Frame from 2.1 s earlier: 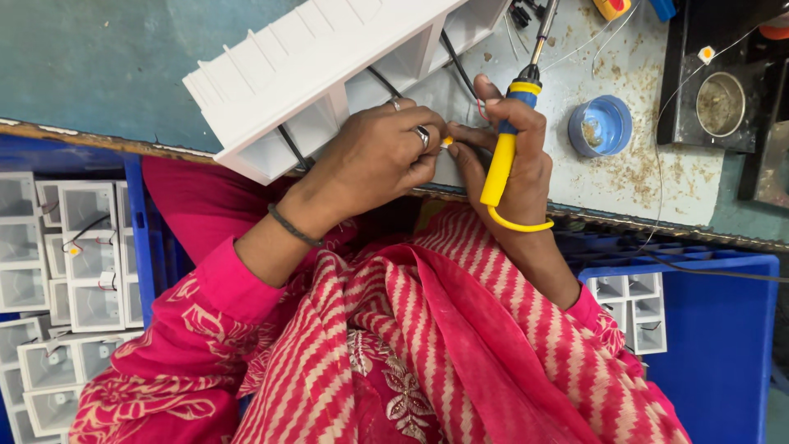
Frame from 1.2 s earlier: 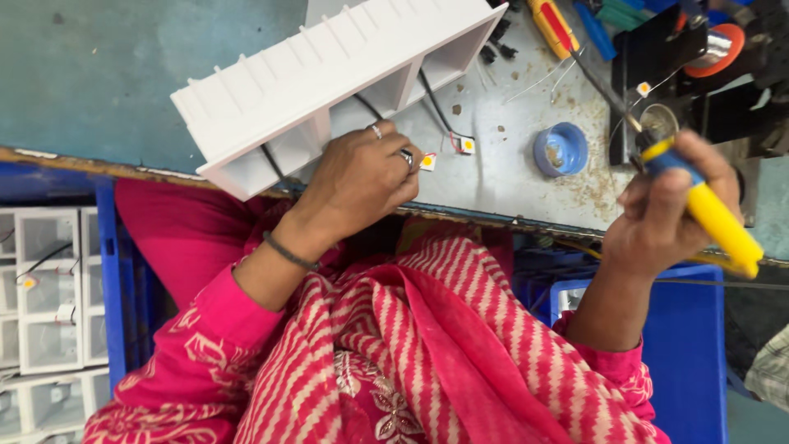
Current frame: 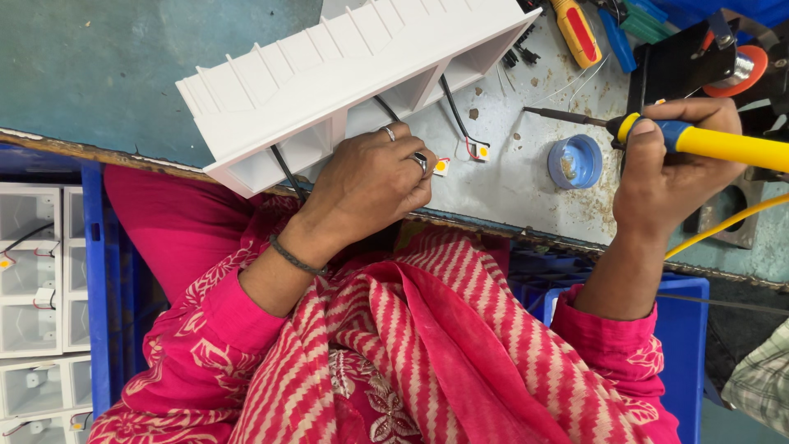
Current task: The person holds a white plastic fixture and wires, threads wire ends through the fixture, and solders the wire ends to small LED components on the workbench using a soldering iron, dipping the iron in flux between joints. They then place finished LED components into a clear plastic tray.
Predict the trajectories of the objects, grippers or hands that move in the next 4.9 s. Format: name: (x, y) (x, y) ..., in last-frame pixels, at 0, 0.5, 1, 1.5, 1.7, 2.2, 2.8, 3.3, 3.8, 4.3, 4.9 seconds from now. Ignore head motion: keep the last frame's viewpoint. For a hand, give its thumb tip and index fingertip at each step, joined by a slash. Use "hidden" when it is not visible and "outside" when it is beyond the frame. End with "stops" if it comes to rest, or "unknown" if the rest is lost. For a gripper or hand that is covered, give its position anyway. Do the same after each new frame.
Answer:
yellow and blue soldering iron: (672, 136) (680, 157) (619, 209) (590, 200) (587, 197) (590, 200) (593, 202) (587, 200) (614, 202) (625, 207) (673, 220)
small square LED chip: (440, 165) (440, 166) (439, 166) (441, 164) (439, 164) (440, 165) (440, 164) (441, 163) (441, 167) (441, 165) (401, 21)
left hand: (422, 179)/(402, 184) (420, 181)/(401, 185) (419, 177)/(412, 173) (419, 178)/(409, 177) (419, 177)/(407, 178) (419, 180)/(401, 183) (419, 181)/(404, 184) (420, 179)/(407, 179) (420, 180)/(405, 181) (420, 179)/(405, 182) (359, 94)/(349, 47)
right hand: (644, 126)/(655, 125) (665, 146)/(674, 146) (593, 198)/(608, 190) (558, 189)/(569, 185) (554, 183)/(563, 185) (556, 186)/(566, 185) (556, 188)/(568, 185) (555, 188)/(567, 185) (580, 188)/(592, 182) (596, 198)/(606, 190) (685, 230)/(678, 195)

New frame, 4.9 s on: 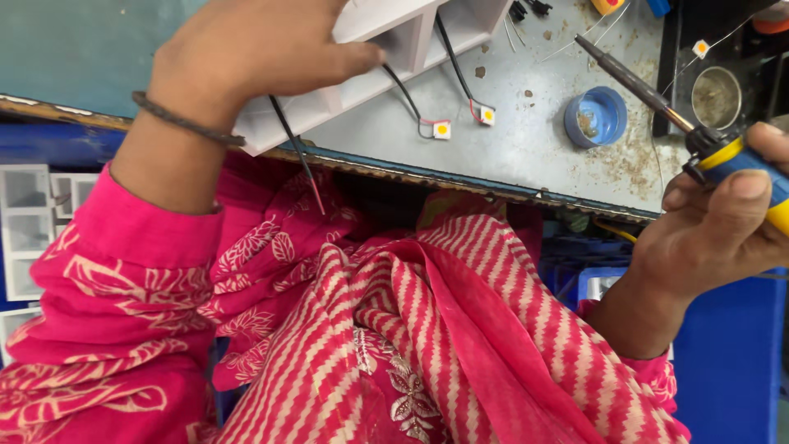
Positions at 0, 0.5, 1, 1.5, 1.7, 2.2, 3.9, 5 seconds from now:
yellow and blue soldering iron: (737, 166) (710, 171) (718, 154) (726, 75) (699, 37) outside outside hidden
white three-compartment plastic fixture: (364, 52) outside stops
black cable with red wire end: (300, 154) (246, 88) (288, 109) (335, 72) (341, 73) (316, 95) (356, 82) (348, 36)
left hand: (373, 55)/(362, 9) (310, 122)/(314, 104) (278, 130)/(280, 115) (357, 72)/(350, 77) (370, 79)/(368, 79) (345, 104)/(347, 94) (385, 103)/(379, 93) (420, 93)/(416, 42)
right hand: (754, 184)/(747, 147) (723, 196)/(693, 178) (725, 177)/(707, 150) (664, 86)/(720, 62) (619, 68)/(687, 35) outside outside outside

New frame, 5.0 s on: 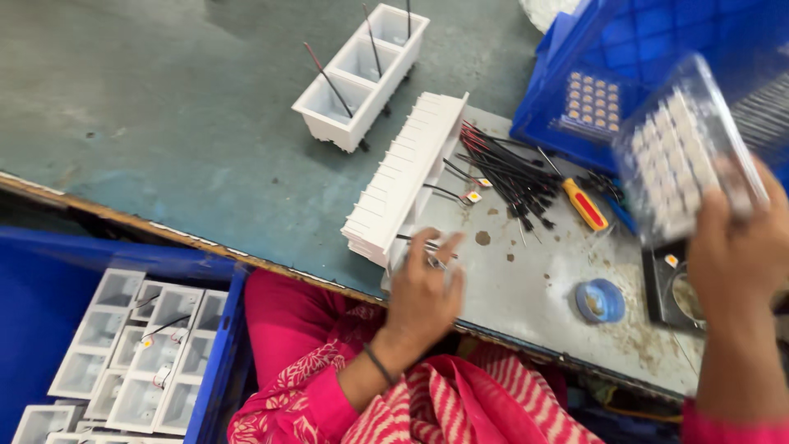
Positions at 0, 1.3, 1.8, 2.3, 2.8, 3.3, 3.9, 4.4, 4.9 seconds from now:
clear plastic LED tray: (684, 154) (501, 247) (497, 238) (495, 241) (497, 243) (486, 241) (488, 238) (484, 235) (474, 243)
clear plastic tray lid: (687, 152) (504, 247) (501, 238) (501, 241) (507, 242) (497, 240) (498, 240) (498, 234) (528, 231)
left hand: (466, 273)/(466, 239) (495, 300)/(506, 245) (492, 296)/(500, 235) (488, 299)/(499, 238) (496, 305)/(494, 233) (479, 295)/(478, 230) (458, 287)/(468, 226) (488, 310)/(470, 231) (475, 276)/(446, 222)
right hand: (708, 192)/(732, 158) (502, 318)/(519, 259) (495, 315)/(511, 255) (499, 316)/(510, 256) (496, 309)/(524, 252) (485, 320)/(530, 262) (489, 318)/(521, 282) (500, 318)/(533, 283) (527, 307)/(571, 278)

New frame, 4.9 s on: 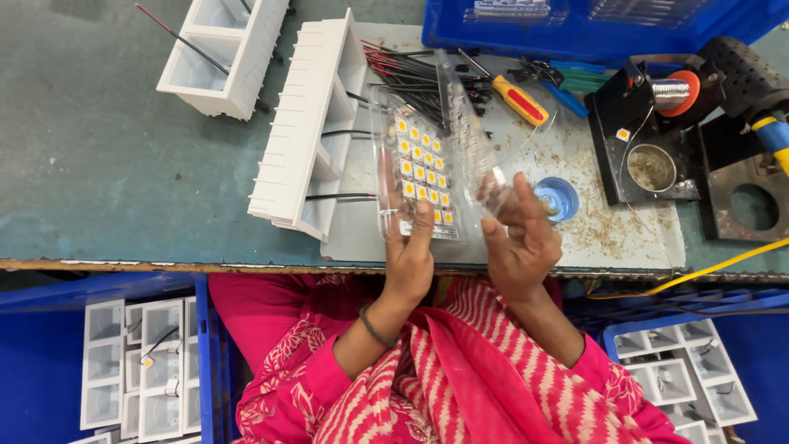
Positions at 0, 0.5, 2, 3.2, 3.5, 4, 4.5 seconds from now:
clear plastic LED tray: (417, 170) (394, 165) (444, 150) (487, 108) (419, 122) (453, 153) (458, 143)
clear plastic tray lid: (471, 142) (501, 141) (489, 133) (625, 72) (374, 128) (351, 193) (360, 195)
left hand: (423, 203)/(385, 157) (390, 194)/(360, 151) (458, 232)/(419, 138) (595, 196)/(536, 103) (405, 180)/(399, 114) (404, 167)/(429, 133) (406, 191)/(429, 160)
right hand: (487, 218)/(523, 178) (507, 183)/(557, 147) (476, 220)/(502, 159) (626, 173)/(643, 83) (402, 197)/(385, 121) (371, 242)/(329, 195) (401, 239)/(362, 203)

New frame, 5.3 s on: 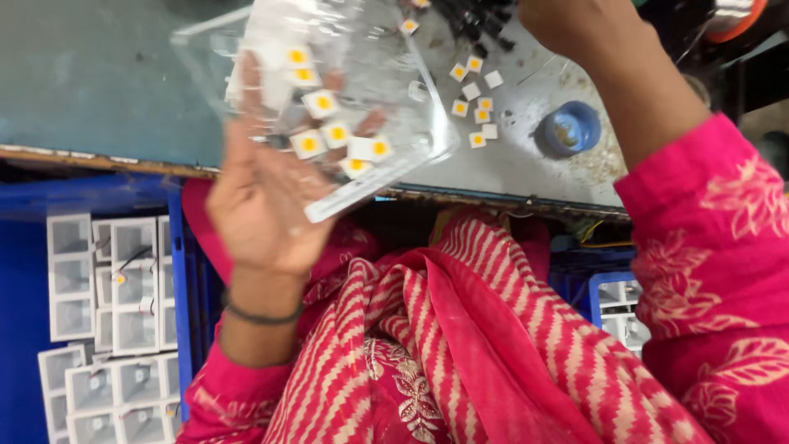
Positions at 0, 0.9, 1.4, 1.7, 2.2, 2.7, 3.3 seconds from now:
clear plastic LED tray: (351, 105) (357, 164) (394, 196) (396, 209) (394, 205) stops
small square LED chip: (494, 79) (494, 79) (496, 69) (510, 77) hidden hidden (518, 85)
small square LED chip: (489, 131) (489, 131) (489, 131) (489, 131) (489, 131) (489, 131) (507, 143)
left hand: (235, 124)/(258, 56) (276, 172)/(305, 116) (329, 194)/(358, 150) (335, 203)/(362, 164) (333, 202)/(359, 162) (334, 199)/(361, 161) (338, 196)/(362, 157)

